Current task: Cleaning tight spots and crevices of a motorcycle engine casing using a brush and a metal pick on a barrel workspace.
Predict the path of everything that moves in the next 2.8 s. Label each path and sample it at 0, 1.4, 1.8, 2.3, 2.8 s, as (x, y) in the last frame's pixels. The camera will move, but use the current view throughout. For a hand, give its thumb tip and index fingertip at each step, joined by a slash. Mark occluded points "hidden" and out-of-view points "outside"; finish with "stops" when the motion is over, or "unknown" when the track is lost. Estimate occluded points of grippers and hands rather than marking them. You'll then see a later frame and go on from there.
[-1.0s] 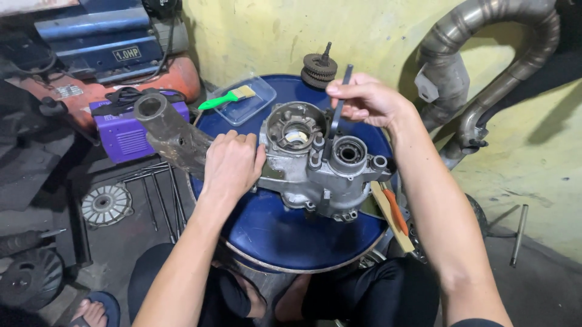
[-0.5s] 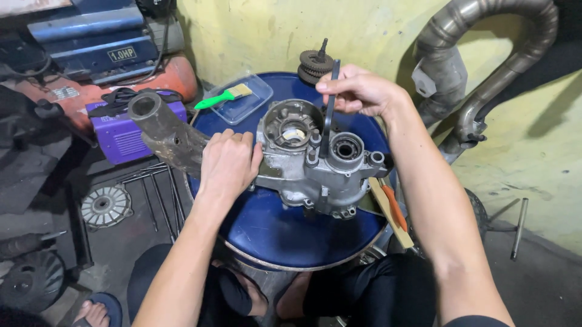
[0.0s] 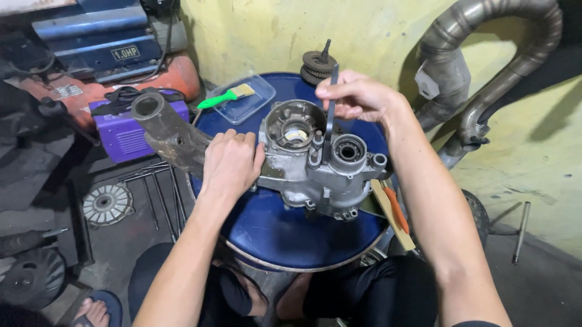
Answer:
flat dark metal pick: (330, 114) (330, 124) (325, 113) (327, 127) (322, 123)
right hand: (322, 92)/(326, 107) (314, 108)/(323, 122) (311, 98)/(320, 109) (309, 115)/(321, 125) (305, 116)/(322, 120)

